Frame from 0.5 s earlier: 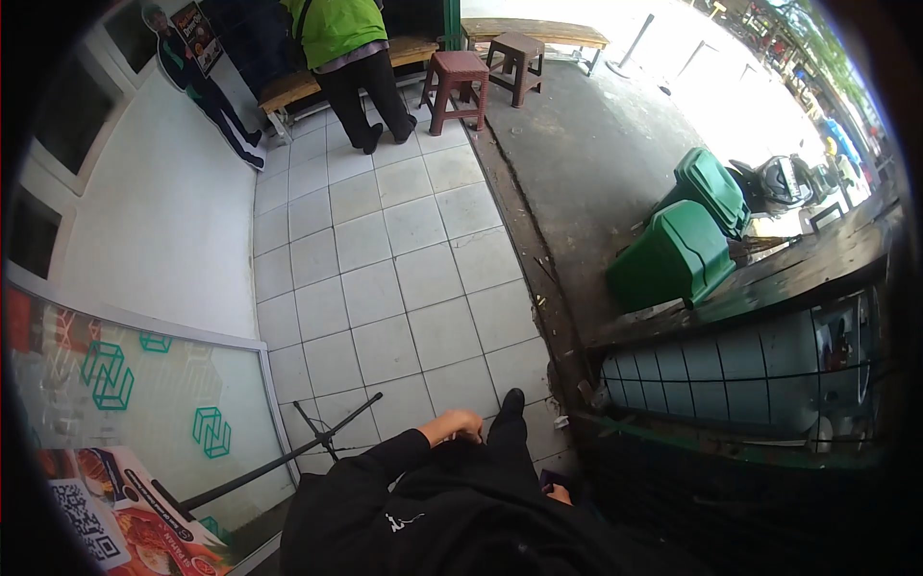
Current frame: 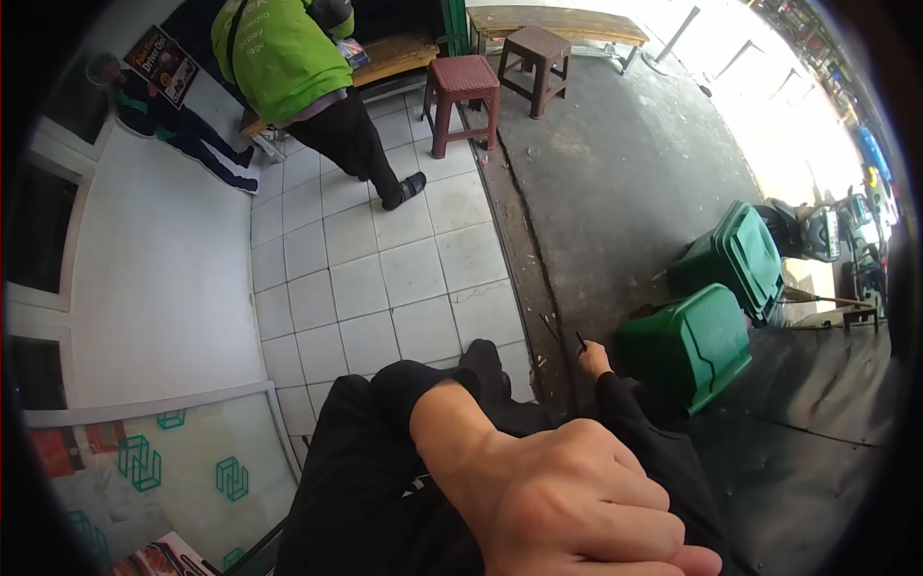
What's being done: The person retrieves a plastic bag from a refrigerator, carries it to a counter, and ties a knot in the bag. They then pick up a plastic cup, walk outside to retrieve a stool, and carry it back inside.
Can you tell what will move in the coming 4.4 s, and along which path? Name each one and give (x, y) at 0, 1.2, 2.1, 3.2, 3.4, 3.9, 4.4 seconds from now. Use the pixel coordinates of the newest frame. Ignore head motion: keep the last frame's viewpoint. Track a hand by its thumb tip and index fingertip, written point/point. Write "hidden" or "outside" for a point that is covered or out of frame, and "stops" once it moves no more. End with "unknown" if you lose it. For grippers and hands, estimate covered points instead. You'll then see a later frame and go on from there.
brown woven plastic stool: (535, 62) (535, 62) (535, 20) (358, 209) (358, 311) (377, 479) (372, 562)
thin black-handled tool: (581, 344) (589, 62) hidden (365, 131) (336, 216) (301, 441) (308, 559)
left hand: (697, 542)/(614, 546) (598, 77)/(585, 70) (617, 39)/(619, 50) (413, 113)/(394, 100) (322, 145)/(327, 139) (260, 486)/(256, 486) outside
right hand: (581, 352)/(578, 352) (584, 59)/(583, 60) outside (369, 139)/(356, 149) (348, 240)/(338, 258) (317, 452)/(320, 463) (314, 563)/(323, 565)

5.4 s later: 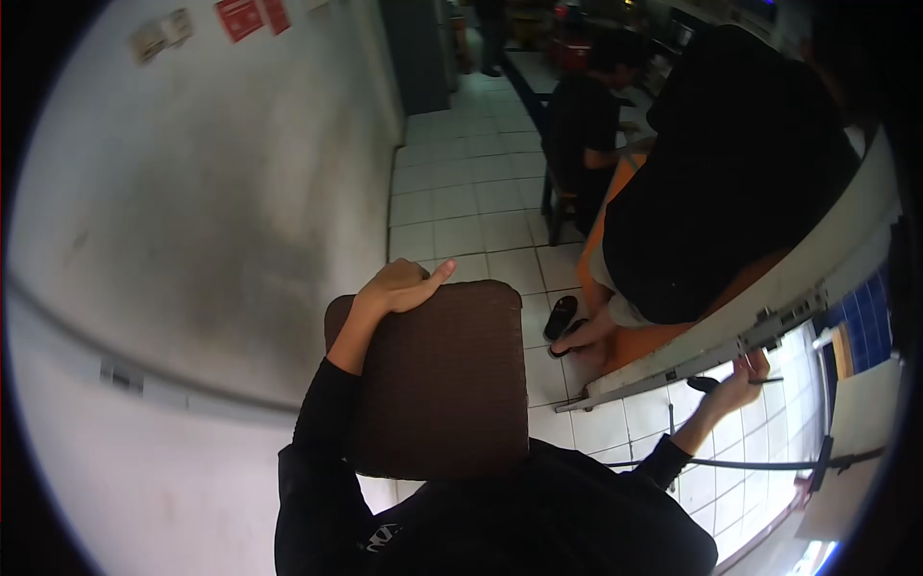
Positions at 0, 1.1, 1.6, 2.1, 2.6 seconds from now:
brown woven plastic stool: (436, 380) (482, 54) (496, 22) (549, 15) (612, 21)
thin black-handled tool: (721, 383) hidden (534, 34) hidden hidden
left hand: (456, 260)/(418, 301) (502, 27)/(482, 39) (504, 1)/(490, 11) (567, 8)/(556, 15) (624, 14)/(615, 18)
right hand: (741, 362)/(753, 345) (594, 318)/(593, 324) (530, 29)/(526, 32) (559, 17)/(568, 29) (615, 24)/(623, 34)

